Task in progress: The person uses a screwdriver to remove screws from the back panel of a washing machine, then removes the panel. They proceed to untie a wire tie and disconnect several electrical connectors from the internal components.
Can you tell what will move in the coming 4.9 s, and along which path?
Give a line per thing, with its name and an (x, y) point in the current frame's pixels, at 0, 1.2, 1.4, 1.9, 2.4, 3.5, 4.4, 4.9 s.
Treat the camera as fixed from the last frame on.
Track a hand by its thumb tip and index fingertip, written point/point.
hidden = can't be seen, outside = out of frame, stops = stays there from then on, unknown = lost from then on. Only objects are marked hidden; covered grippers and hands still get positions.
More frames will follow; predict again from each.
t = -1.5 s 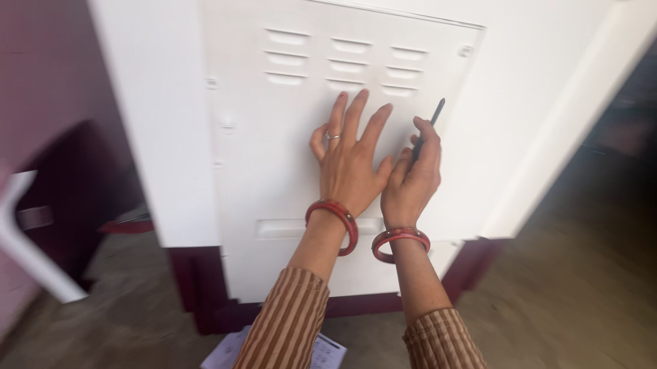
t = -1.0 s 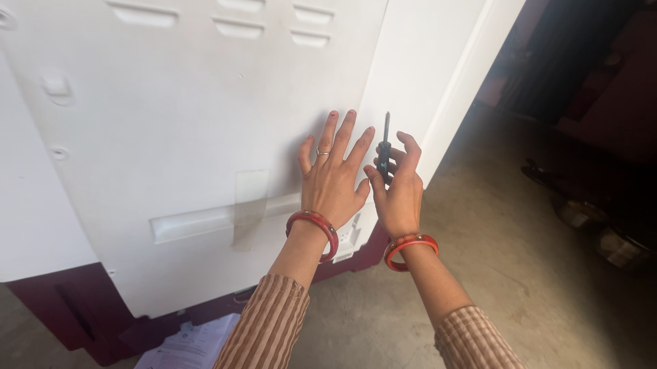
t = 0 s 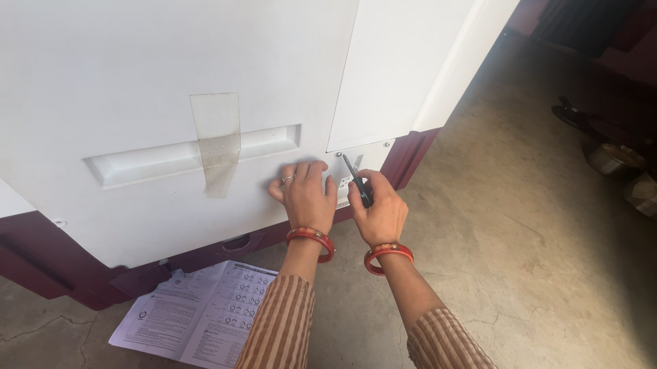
black-handled screwdriver: (357, 180) (354, 176) (356, 181) (355, 172) (355, 170) (350, 182) (347, 170) (350, 185)
left hand: (329, 179)/(326, 170) (360, 173)/(358, 183) (355, 173)/(353, 182) (359, 168)/(355, 179) (353, 161)/(351, 169) (355, 177)/(339, 188) (351, 181)/(342, 189) (352, 176)/(344, 194)
right hand: (351, 186)/(360, 177) (384, 163)/(366, 178) (369, 175)/(351, 204) (357, 179)/(352, 187) (366, 168)/(350, 185) (352, 195)/(348, 217) (343, 211)/(350, 205) (348, 211)/(361, 204)

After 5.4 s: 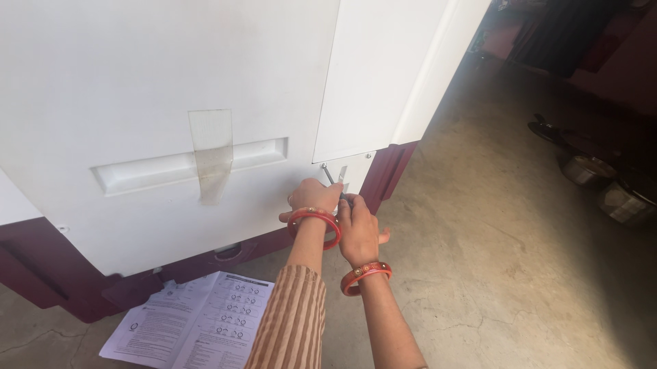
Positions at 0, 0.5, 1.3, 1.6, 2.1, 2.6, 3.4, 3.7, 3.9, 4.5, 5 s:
black-handled screwdriver: (337, 191) (338, 188) (342, 185) (343, 187) (350, 191) (352, 192) (320, 210) (254, 216) (185, 242) (37, 348) outside
small silver screw: (323, 166) (323, 167) (324, 164) (324, 163) (326, 161) (328, 163) (318, 195) (237, 199) (181, 236) outside outside
left hand: (342, 182)/(326, 194) (345, 185)/(331, 197) (347, 186)/(338, 197) (349, 184)/(337, 197) (328, 165)/(326, 173) (326, 160)/(328, 170) (316, 197)/(318, 204) (238, 202)/(236, 206) (160, 234)/(157, 238) (8, 356)/(8, 363) outside
right hand: (343, 201)/(344, 199) (351, 200)/(347, 199) (356, 193)/(347, 193) (349, 203)/(354, 193) (351, 202)/(360, 189) (353, 205)/(360, 192) (310, 234)/(320, 218) (240, 233)/(244, 217) (174, 261)/(174, 244) outside/(36, 349) outside

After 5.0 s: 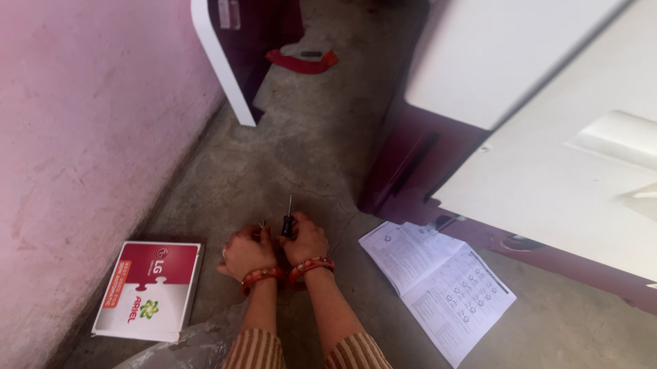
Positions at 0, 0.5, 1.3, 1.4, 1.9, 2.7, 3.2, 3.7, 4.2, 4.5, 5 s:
black-handled screwdriver: (287, 221) (271, 225) (301, 209) (305, 201) (354, 159) outside outside outside outside outside outside
small silver screw: (265, 224) hidden hidden hidden (225, 291) hidden hidden hidden hidden hidden hidden
left hand: (266, 230)/(260, 231) (256, 237)/(253, 235) (289, 217)/(250, 197) (290, 210)/(241, 185) (333, 162)/(242, 125) outside unknown
right hand: (281, 240)/(292, 217) (268, 241)/(274, 221) (294, 221)/(304, 207) (303, 224)/(311, 196) (354, 193)/(363, 159) outside outside outside outside outside outside

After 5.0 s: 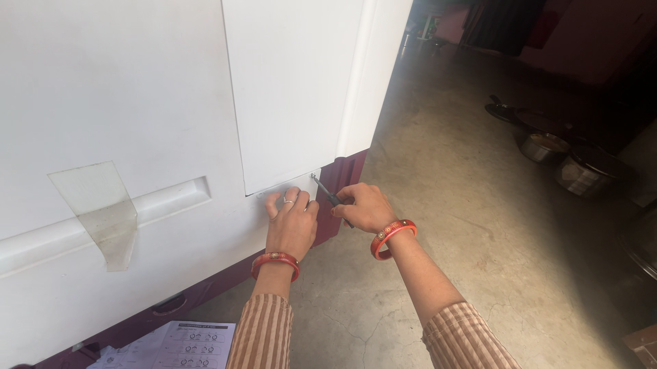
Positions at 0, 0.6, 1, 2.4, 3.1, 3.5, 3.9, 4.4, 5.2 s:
black-handled screwdriver: (334, 200) (332, 196) (340, 197) (340, 198) (341, 193) (340, 197) (343, 196) (361, 193) (195, 151)
small silver screw: (312, 175) (310, 176) (311, 174) (313, 178) (312, 175) (313, 177) (315, 175) (333, 172) (133, 175)
left hand: (312, 218)/(312, 212) (337, 192)/(328, 203) (335, 185)/(339, 195) (331, 182)/(325, 190) (329, 183)/(325, 184) (325, 178)/(321, 182) (315, 175)/(321, 180) (335, 175)/(330, 179) (144, 153)/(134, 156)
right hand: (335, 212)/(337, 207) (331, 213)/(340, 199) (345, 189)/(333, 206) (345, 203)/(351, 202) (345, 201)/(351, 198) (342, 189)/(340, 199) (349, 202)/(350, 196) (366, 169)/(357, 183) (156, 146)/(162, 154)

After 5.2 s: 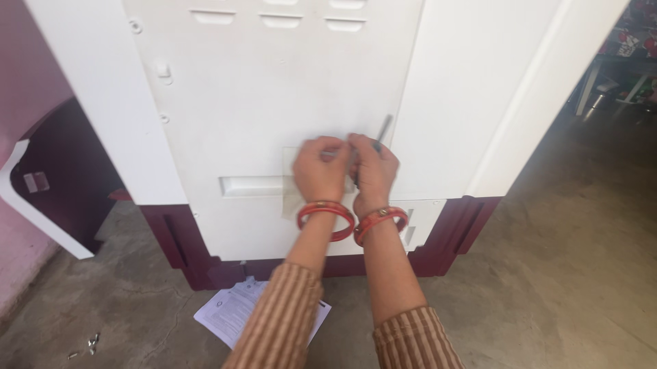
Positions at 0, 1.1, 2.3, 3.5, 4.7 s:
black-handled screwdriver: (376, 147) (100, 222) (110, 319) (89, 264) (134, 321)
small silver screw: (330, 154) (79, 218) hidden hidden hidden
left hand: (347, 140)/(341, 141) (85, 225)/(74, 224) (101, 335)/(95, 327) (97, 273)/(90, 254) (121, 338)/(126, 301)
right hand: (355, 138)/(355, 144) (116, 232)/(118, 220) (115, 337)/(108, 323) (104, 280)/(111, 260) (135, 333)/(134, 323)

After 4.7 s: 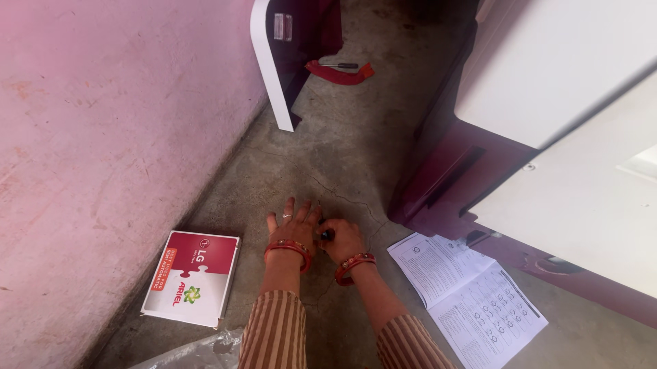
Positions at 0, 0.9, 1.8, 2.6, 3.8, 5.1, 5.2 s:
black-handled screwdriver: (325, 234) (317, 251) (317, 251) (317, 251) hidden hidden hidden
white vented back panel: (606, 179) (606, 179) (606, 179) (606, 179) outside outside outside
left hand: (311, 245)/(318, 207) (326, 221)/(322, 160) (510, 186)/(615, 63) outside outside outside outside
right hand: (321, 244)/(320, 232) (329, 218)/(343, 160) (539, 181)/(644, 72) outside outside outside outside

